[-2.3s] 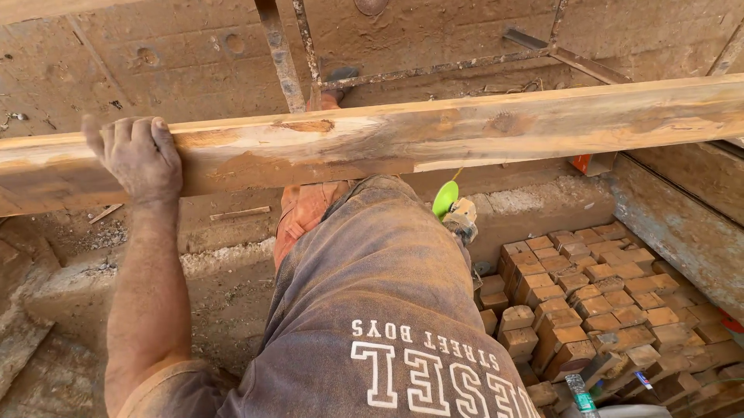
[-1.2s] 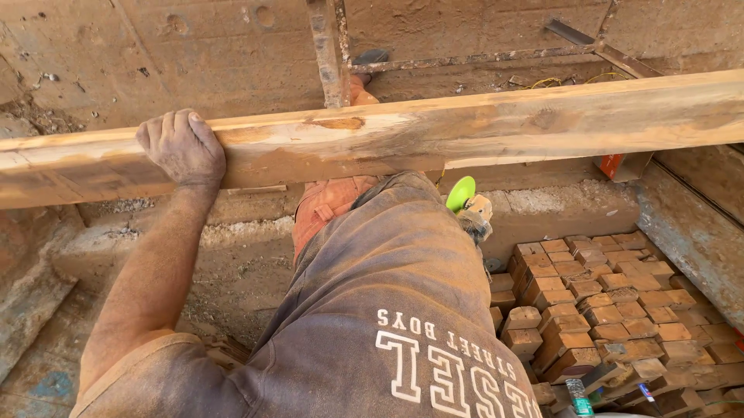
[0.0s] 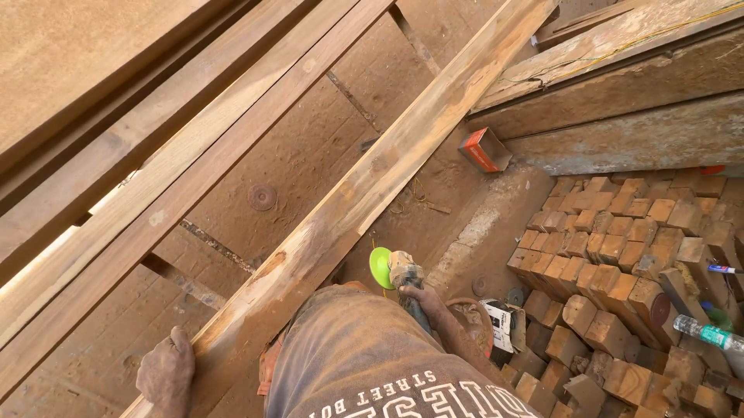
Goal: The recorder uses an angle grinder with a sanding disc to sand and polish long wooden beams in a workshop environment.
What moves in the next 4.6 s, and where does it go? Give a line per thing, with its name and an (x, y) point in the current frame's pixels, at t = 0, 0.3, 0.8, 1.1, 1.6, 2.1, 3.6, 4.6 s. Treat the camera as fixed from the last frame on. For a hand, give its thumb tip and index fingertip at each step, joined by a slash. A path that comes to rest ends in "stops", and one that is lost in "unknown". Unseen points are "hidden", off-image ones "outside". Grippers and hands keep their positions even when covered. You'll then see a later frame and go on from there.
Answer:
angle grinder with green sanding disc: (403, 276) (409, 270) (400, 264) (400, 274) (466, 265) (396, 226) (252, 387) (220, 399)
long stained wooden beam: (322, 236) (324, 217) (305, 202) (327, 186) (339, 148) (306, 118) stops
left hand: (176, 329)/(178, 348) (180, 363)/(158, 355) (171, 371)/(176, 371) (182, 359)/(182, 364) (199, 351)/(157, 358) (279, 347)/(255, 353) (287, 415)/(275, 379) (235, 412)/(241, 374)
right hand: (404, 289)/(402, 286) (409, 281)/(407, 280) (401, 276)/(400, 273) (398, 290)/(401, 285) (460, 280)/(448, 282) (416, 253)/(393, 233) (258, 378)/(278, 363) (223, 409)/(235, 391)

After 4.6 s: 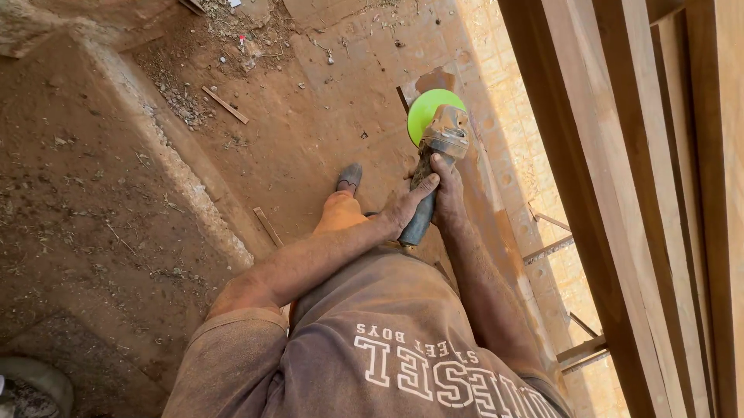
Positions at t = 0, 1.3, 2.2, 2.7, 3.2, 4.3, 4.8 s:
angle grinder with green sanding disc: (439, 149) (452, 169) (439, 154) (441, 148) (449, 152) (417, 132) (426, 141)
left hand: (434, 177)/(440, 177) (437, 182)/(440, 186) (435, 183)/(437, 194) (436, 180)/(442, 190) (441, 183)/(444, 189) (412, 166)/(421, 175) (420, 177)/(427, 179)
right hand: (437, 156)/(424, 153) (447, 180)/(436, 180) (435, 161)/(427, 163) (436, 159)/(427, 161) (442, 161)/(435, 162) (409, 143)/(409, 142) (419, 154)/(413, 153)

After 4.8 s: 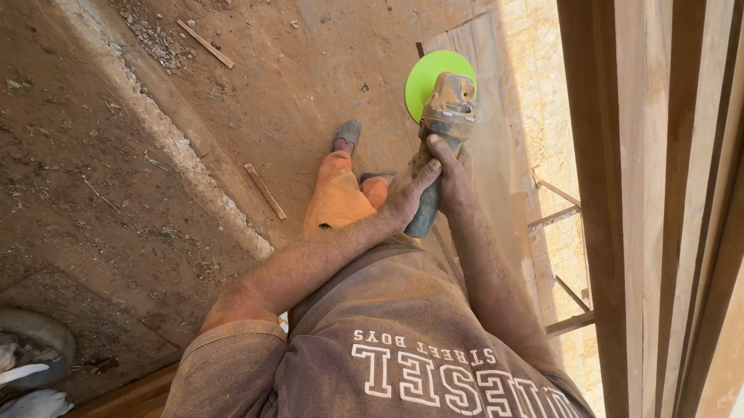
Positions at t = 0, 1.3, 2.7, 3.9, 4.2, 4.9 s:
angle grinder with green sanding disc: (443, 122) (455, 116) (457, 115) (480, 110) (464, 82) (445, 52)
left hand: (434, 163)/(442, 163) (444, 154)/(443, 145) (443, 160)/(447, 154) (460, 153)/(460, 156) (445, 122)/(451, 123) (433, 96)/(441, 111)
right hand: (434, 139)/(427, 135) (446, 130)/(438, 119) (447, 134)/(441, 123) (469, 126)/(459, 120) (459, 98)/(442, 92) (443, 68)/(432, 66)

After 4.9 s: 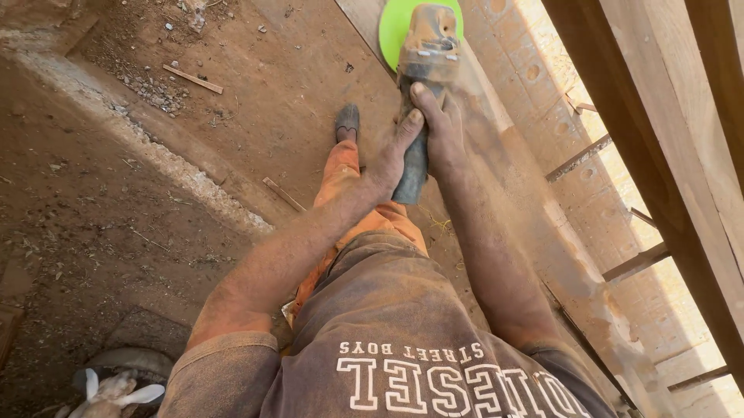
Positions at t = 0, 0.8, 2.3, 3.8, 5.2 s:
angle grinder with green sanding disc: (425, 70) (437, 130) (413, 102) (459, 144) (447, 89)
left hand: (418, 114)/(432, 125) (431, 168)/(438, 170) (407, 141)/(418, 144) (443, 182)/(449, 181) (433, 125)/(443, 151)
right hand: (423, 87)/(416, 83) (433, 142)/(426, 137) (409, 122)/(407, 116) (453, 162)/(443, 152) (442, 104)/(439, 101)

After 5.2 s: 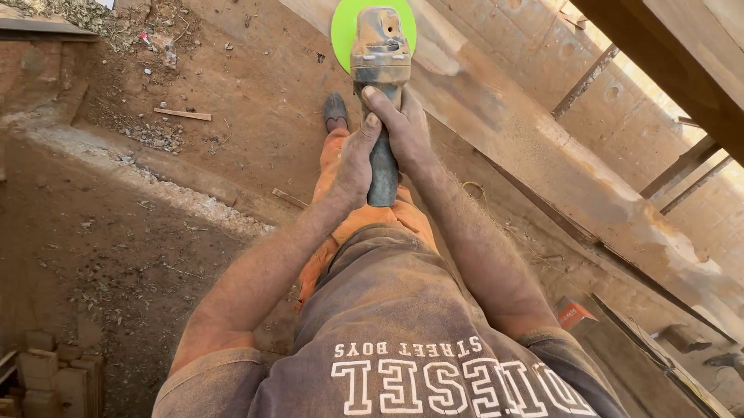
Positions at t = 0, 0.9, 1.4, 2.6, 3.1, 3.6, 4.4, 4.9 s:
angle grinder with green sanding disc: (380, 75) (472, 119) (467, 113) (387, 54) (404, 72) (453, 123) (385, 70) (466, 144)
left hand: (376, 118)/(400, 137) (449, 163)/(455, 159) (444, 155)/(441, 158) (375, 103)/(393, 118) (386, 117)/(397, 122) (431, 160)/(428, 159) (369, 124)/(386, 141) (439, 182)/(439, 173)
right hand: (377, 94)/(380, 89) (462, 138)/(451, 129) (457, 128)/(444, 122) (383, 78)/(382, 73) (393, 93)/(390, 87) (450, 135)/(437, 129) (372, 96)/(375, 87) (456, 161)/(445, 150)

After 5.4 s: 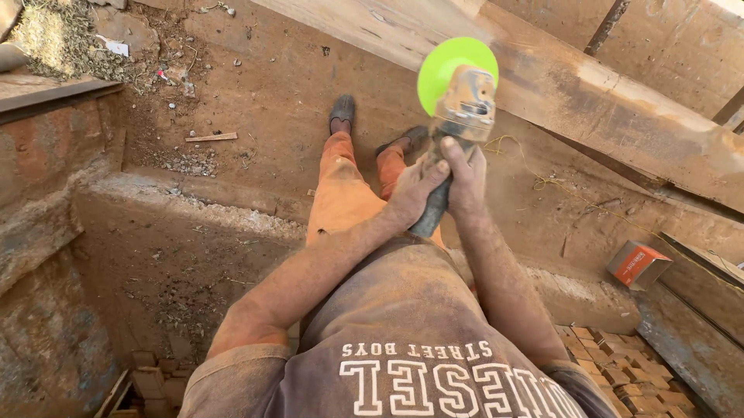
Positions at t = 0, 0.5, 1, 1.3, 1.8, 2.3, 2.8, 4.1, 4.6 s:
angle grinder with green sanding disc: (459, 122) (490, 143) (393, 75) (518, 126) (382, 69) (445, 98) (485, 132) (409, 84) (419, 96)
left hand: (438, 161)/(445, 161) (463, 182)/(468, 176) (378, 118)/(405, 133) (502, 165)/(493, 170) (371, 111)/(399, 124) (427, 143)/(437, 159) (467, 172)/(468, 166) (397, 129)/(419, 147) (409, 141)/(422, 151)
right hand: (450, 142)/(442, 130) (474, 166)/(464, 156) (380, 98)/(388, 91) (514, 139)/(497, 133) (372, 89)/(381, 84) (437, 119)/(437, 116) (477, 148)/(467, 140) (399, 105)/(406, 100) (411, 116)/(413, 111)

